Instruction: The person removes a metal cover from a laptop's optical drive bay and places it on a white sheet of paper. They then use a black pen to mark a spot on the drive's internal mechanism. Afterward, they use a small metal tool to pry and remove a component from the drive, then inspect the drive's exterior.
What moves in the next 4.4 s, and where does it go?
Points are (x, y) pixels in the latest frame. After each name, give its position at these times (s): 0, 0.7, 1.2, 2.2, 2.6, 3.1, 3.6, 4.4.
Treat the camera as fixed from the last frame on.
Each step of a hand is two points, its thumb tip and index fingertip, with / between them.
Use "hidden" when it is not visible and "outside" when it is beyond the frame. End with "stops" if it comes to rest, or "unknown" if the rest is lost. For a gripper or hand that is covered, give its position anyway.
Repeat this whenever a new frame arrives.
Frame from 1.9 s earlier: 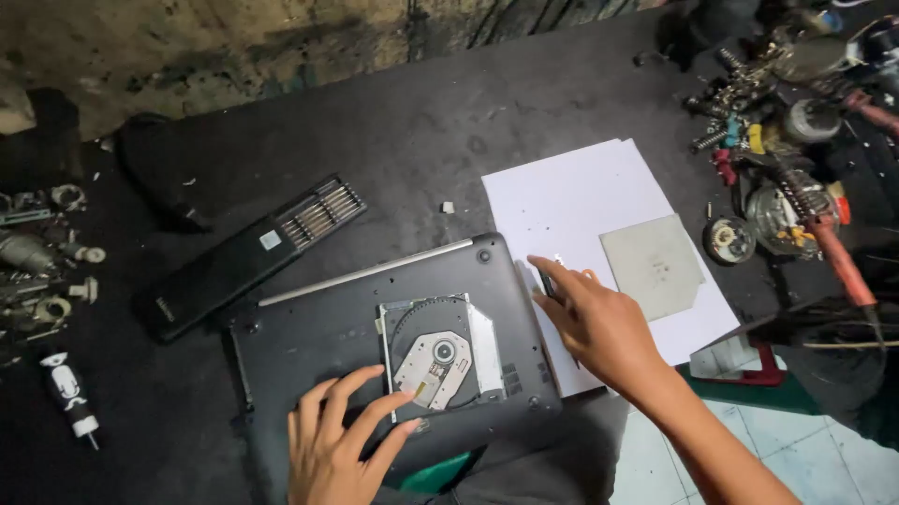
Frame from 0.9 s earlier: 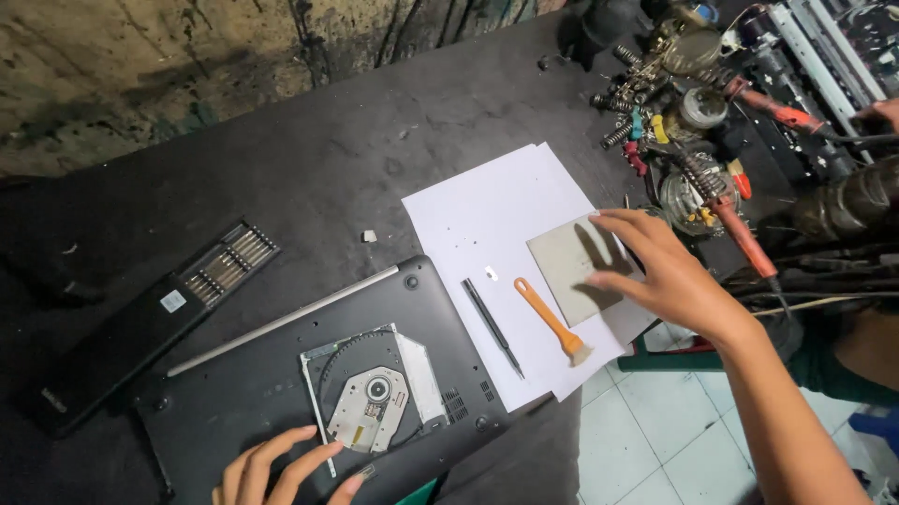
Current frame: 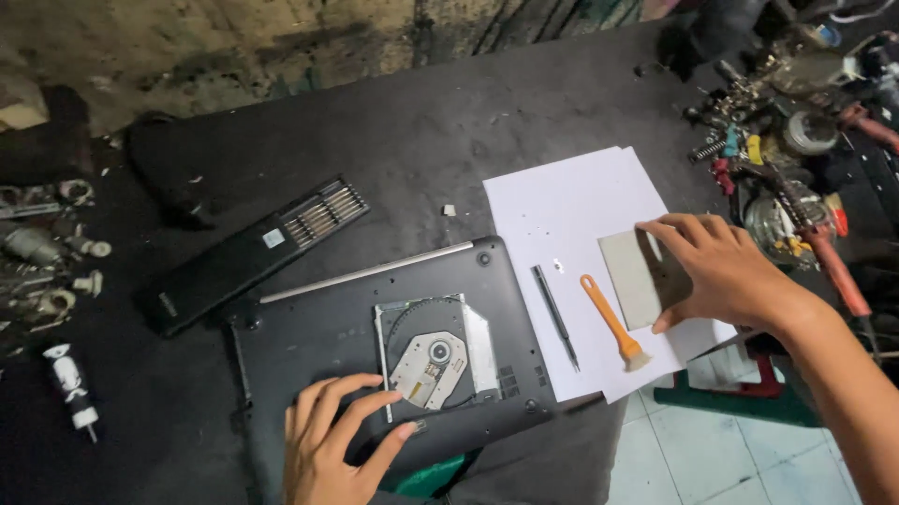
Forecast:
gray metal drive cover plate: (648, 275) (670, 273) (687, 315) (584, 371) (628, 342) (585, 425) (492, 410) (662, 305)
open laptop optical drive: (435, 358) (435, 358) (435, 358) (435, 358) (435, 358) (435, 358) (429, 360) (412, 353)
left hand: (406, 419)/(402, 395) (397, 420)/(396, 397) (358, 425)/(370, 407) (409, 455)/(438, 436) outside/(568, 495) (384, 446)/(423, 444) (398, 412)/(381, 361) (408, 383)/(376, 335)
right hand: (657, 331)/(643, 228) (674, 287)/(686, 224) (779, 320)/(751, 302) (638, 346)/(633, 371) (672, 328)/(652, 337) (615, 362)/(588, 348) (543, 357)/(542, 386) (711, 297)/(701, 275)

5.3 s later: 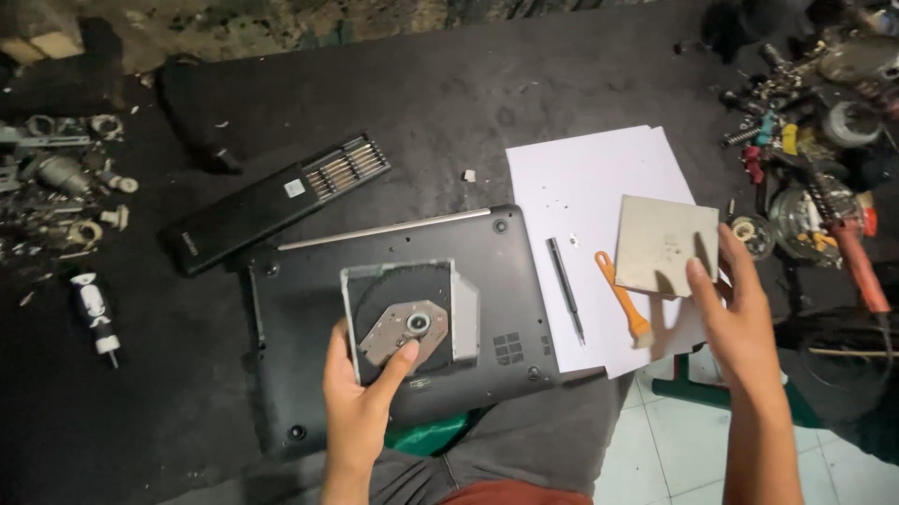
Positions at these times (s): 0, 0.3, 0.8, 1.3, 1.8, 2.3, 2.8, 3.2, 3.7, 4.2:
right hand: (695, 265)/(720, 226) (657, 393)/(647, 393) (570, 386)/(574, 392) (571, 386)/(574, 390) (568, 386)/(573, 389) (569, 385)/(572, 387) (565, 385)/(565, 398) (570, 385)/(572, 394) stops

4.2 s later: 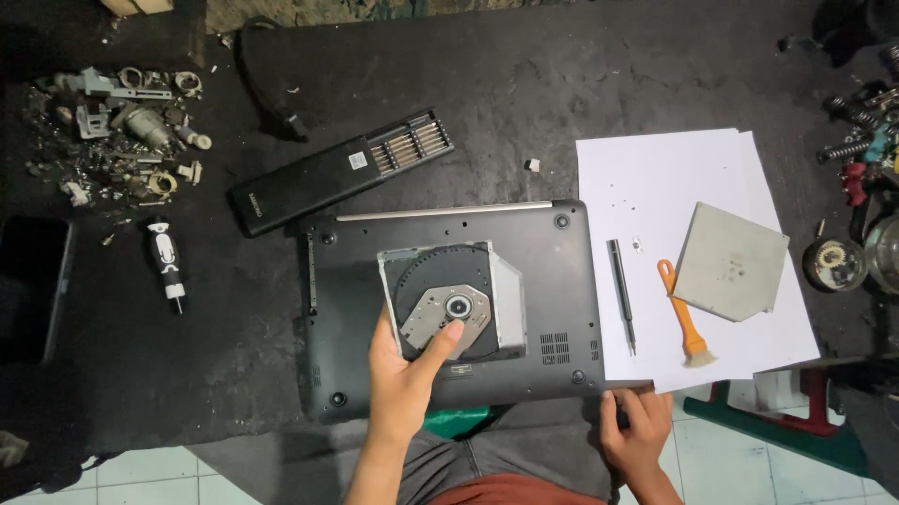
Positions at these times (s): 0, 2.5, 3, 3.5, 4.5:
open laptop optical drive: (451, 304) (467, 285) (478, 301) (488, 321) (479, 322)
left hand: (455, 324)/(433, 283) (454, 318)/(444, 279) (490, 332)/(455, 294) (455, 356)/(436, 302) (473, 393)/(467, 285)

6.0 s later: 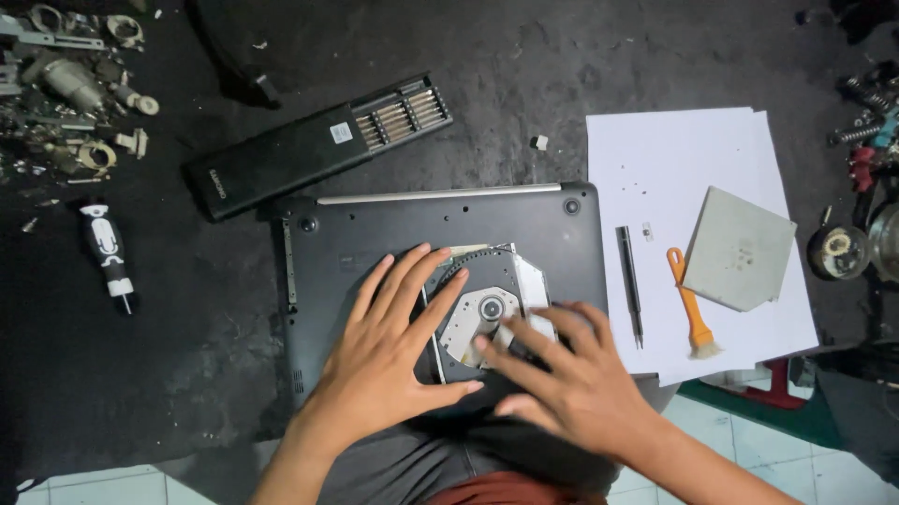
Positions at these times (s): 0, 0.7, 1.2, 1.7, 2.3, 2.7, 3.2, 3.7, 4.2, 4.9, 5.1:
black pen-like precision screwdriver: (631, 286) (631, 286) (631, 286) (631, 286) (631, 286) (631, 286) (631, 286) (653, 289) (581, 313) (568, 322) (567, 324)
left hand: (476, 387)/(470, 273) (478, 388)/(471, 275) (479, 391)/(470, 275) (483, 389)/(470, 274) (488, 385)/(479, 274) (485, 376)/(493, 286) (485, 361)/(487, 283) (505, 316)/(505, 245) (493, 309)/(494, 245) stops
right hand: (491, 414)/(480, 346) (487, 429)/(473, 361) (498, 379)/(485, 335) (490, 406)/(483, 341) (551, 400)/(512, 370) unknown

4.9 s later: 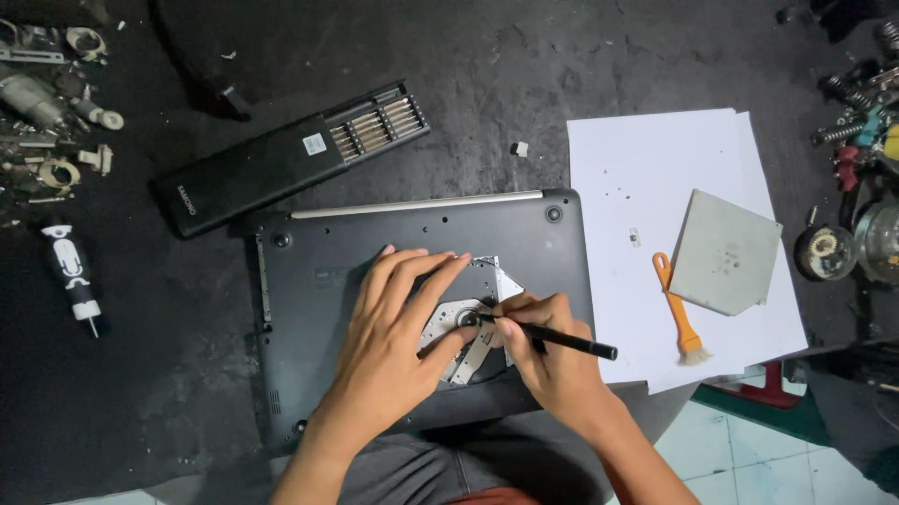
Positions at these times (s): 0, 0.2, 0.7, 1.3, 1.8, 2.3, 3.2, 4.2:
black pen-like precision screwdriver: (551, 335) (550, 337) (561, 320) (555, 323) (554, 317) (555, 316) (563, 310) (551, 317)
left hand: (471, 324)/(469, 257) (469, 322)/(470, 260) (469, 325)/(474, 265) (466, 328)/(474, 267) (465, 327)/(473, 271) (463, 329)/(471, 270) (457, 322)/(473, 285) (461, 327)/(469, 292)
right hand: (509, 325)/(521, 326) (510, 326)/(521, 323) (519, 312)/(527, 321) (513, 316)/(518, 322) (516, 310)/(522, 323) (515, 308)/(520, 318) (524, 304)/(529, 315) (511, 311)/(522, 322)

